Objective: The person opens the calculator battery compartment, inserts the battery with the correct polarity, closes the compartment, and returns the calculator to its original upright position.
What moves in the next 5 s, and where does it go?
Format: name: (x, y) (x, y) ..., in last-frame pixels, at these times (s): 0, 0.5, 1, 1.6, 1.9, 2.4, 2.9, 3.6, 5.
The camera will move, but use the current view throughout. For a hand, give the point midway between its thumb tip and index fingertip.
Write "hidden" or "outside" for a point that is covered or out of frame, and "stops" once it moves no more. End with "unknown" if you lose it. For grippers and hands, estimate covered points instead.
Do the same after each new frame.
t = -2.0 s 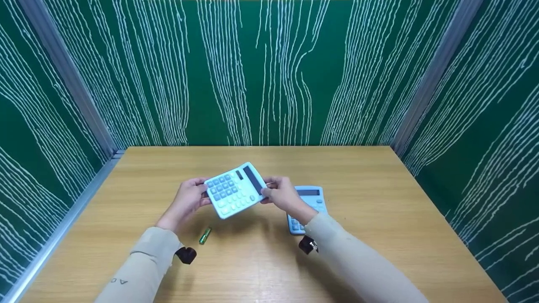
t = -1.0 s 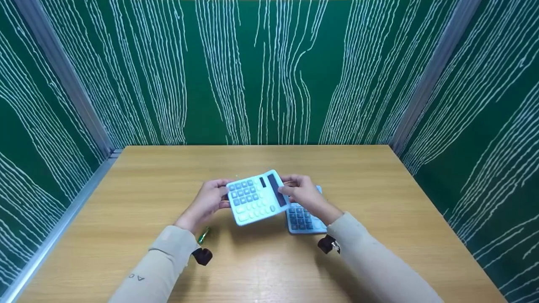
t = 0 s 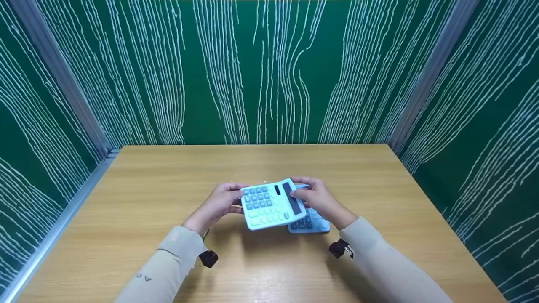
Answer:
light blue calculator: (273, 205) (279, 205) (283, 205) (285, 208) (286, 207) (278, 201) (275, 197) (273, 194) (273, 192)
left hand: (259, 188) (258, 191) (272, 200) (282, 208) (284, 209) (279, 200) (274, 193) (272, 187) (273, 181)
right hand: (301, 184) (307, 186) (309, 189) (308, 198) (308, 199) (315, 184) (316, 170) (305, 179) (300, 182)

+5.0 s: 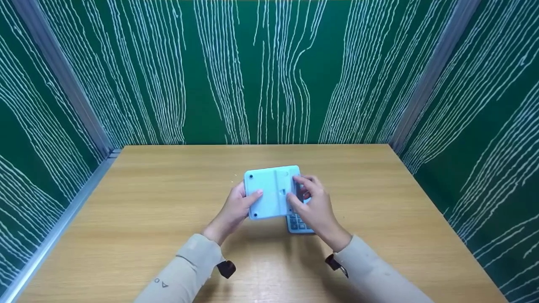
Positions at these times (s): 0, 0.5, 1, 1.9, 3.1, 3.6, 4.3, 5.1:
light blue calculator: (273, 193) (273, 193) (274, 192) (270, 192) (245, 186) (234, 185) (225, 184) (221, 184)
light blue battery cover: (291, 190) (291, 188) (291, 188) (288, 187) (279, 198) (272, 212) (266, 236) (266, 240)
left hand: (273, 182) (274, 183) (277, 183) (271, 182) (245, 177) (234, 178) (224, 176) (220, 176)
right hand: (300, 183) (297, 182) (299, 182) (296, 186) (287, 197) (281, 211) (276, 236) (275, 241)

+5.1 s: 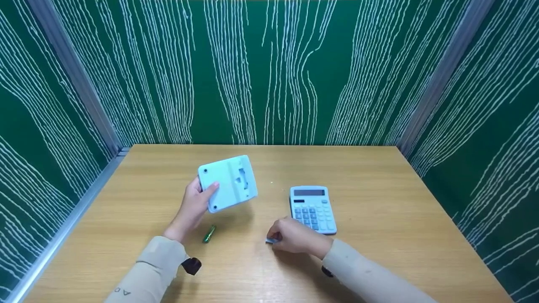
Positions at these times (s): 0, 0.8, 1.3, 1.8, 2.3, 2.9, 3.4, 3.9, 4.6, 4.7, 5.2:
light blue calculator: (227, 183) (215, 181) (198, 180) (191, 182) (186, 181) (184, 181) (187, 182) (192, 183) (203, 181) (205, 181) (219, 182)
green battery: (209, 234) (209, 234) (209, 234) (209, 234) (209, 234) (211, 237) (212, 242) (218, 230) (234, 213) (237, 212) (251, 204)
left hand: (227, 176) (213, 174) (196, 173) (188, 173) (181, 173) (181, 173) (183, 174) (189, 173) (201, 173) (203, 173) (218, 174)
right hand: (281, 242) (265, 234) (243, 229) (229, 229) (219, 235) (220, 239) (222, 242) (227, 232) (243, 215) (245, 214) (258, 208)

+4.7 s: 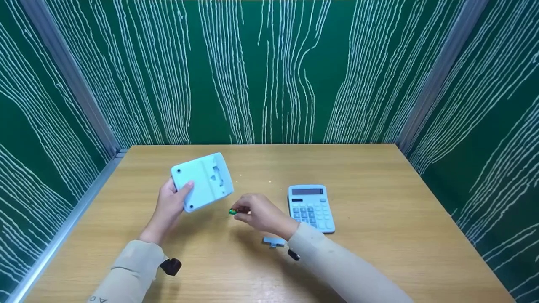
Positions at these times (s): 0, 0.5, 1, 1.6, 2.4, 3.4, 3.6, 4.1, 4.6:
light blue calculator: (203, 182) (217, 182) (230, 183) (245, 185) (253, 189) (257, 192) (258, 193) (261, 194) (263, 195)
green battery: (235, 212) (249, 204) (260, 200) (273, 197) (281, 192) (285, 190) (284, 189) (281, 190) (280, 195)
left hand: (201, 174) (215, 174) (230, 176) (246, 177) (252, 180) (257, 183) (258, 184) (261, 184) (264, 186)
right hand: (244, 214) (256, 207) (268, 202) (279, 198) (290, 192) (293, 185) stops

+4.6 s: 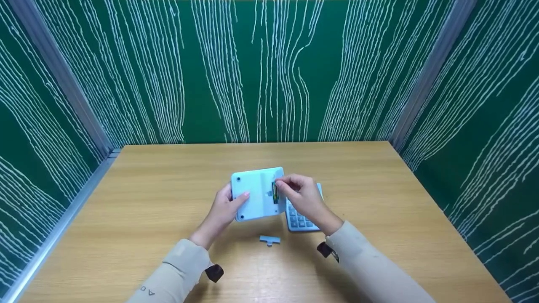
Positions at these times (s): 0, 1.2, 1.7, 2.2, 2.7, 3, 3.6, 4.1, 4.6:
light blue calculator: (259, 194) (258, 195) (257, 195) (255, 195) (241, 189) stops
green battery: (275, 193) (275, 195) (273, 195) (270, 195) (256, 187) stops
left hand: (259, 184) (258, 186) (256, 185) (253, 185) (240, 179) stops
right hand: (286, 182) (288, 181) (287, 181) (286, 185) (282, 209) (279, 221) (277, 240) stops

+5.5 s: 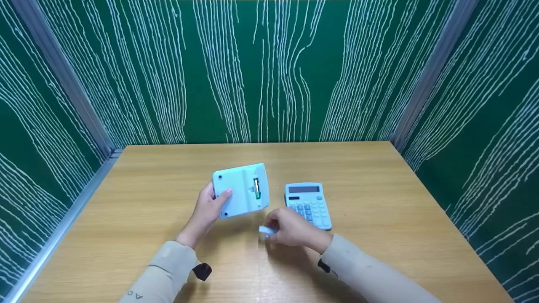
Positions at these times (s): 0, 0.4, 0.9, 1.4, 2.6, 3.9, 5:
light blue calculator: (241, 191) (243, 190) (245, 191) (247, 191) (250, 193) (253, 194) (252, 188)
light blue battery cover: (267, 231) (268, 222) (267, 206) (266, 194) (268, 192) (271, 193) (266, 189)
left hand: (241, 181) (243, 181) (245, 182) (248, 182) (251, 183) (253, 185) (256, 183)
right hand: (277, 234) (277, 225) (275, 208) (274, 195) (276, 190) (282, 185) (284, 185)

